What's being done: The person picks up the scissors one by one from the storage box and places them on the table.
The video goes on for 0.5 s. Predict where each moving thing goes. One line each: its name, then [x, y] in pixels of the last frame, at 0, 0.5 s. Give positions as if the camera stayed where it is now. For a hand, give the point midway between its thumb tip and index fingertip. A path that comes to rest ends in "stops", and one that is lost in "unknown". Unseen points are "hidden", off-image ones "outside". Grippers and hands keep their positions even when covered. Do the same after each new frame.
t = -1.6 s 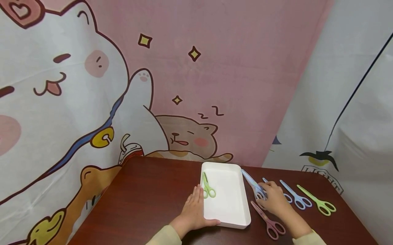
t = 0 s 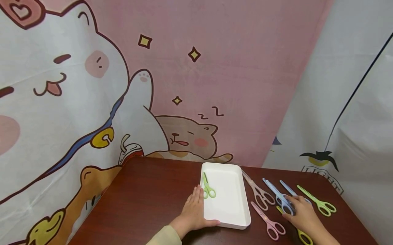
light blue scissors: [279, 195] [291, 200]
right hand: [289, 207] [299, 211]

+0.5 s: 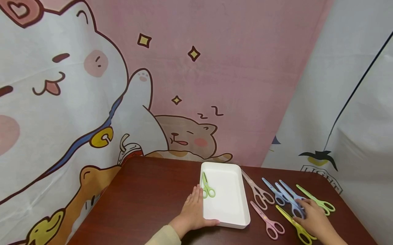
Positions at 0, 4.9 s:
light blue scissors: [290, 199] [315, 226]
right hand: [298, 211] [322, 228]

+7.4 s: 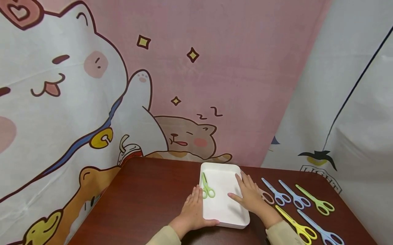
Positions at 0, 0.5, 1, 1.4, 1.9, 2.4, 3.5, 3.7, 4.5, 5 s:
light green scissors: [207, 186] [207, 186] [207, 186] [207, 186] [206, 186] [209, 183] [213, 181] [215, 181] [221, 180] [230, 180]
right hand: [236, 184] [223, 186] [216, 188] [211, 189] [210, 192] [215, 192] [220, 190] [222, 189] [228, 187] [237, 189]

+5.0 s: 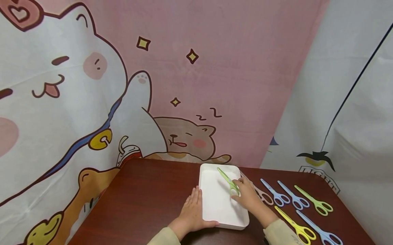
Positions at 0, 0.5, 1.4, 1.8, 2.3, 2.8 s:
light green scissors: [229, 181] [240, 181] [259, 185] [265, 187] [273, 191] [286, 195]
right hand: [236, 189] [247, 188] [267, 194] [273, 197] [281, 200] [294, 205]

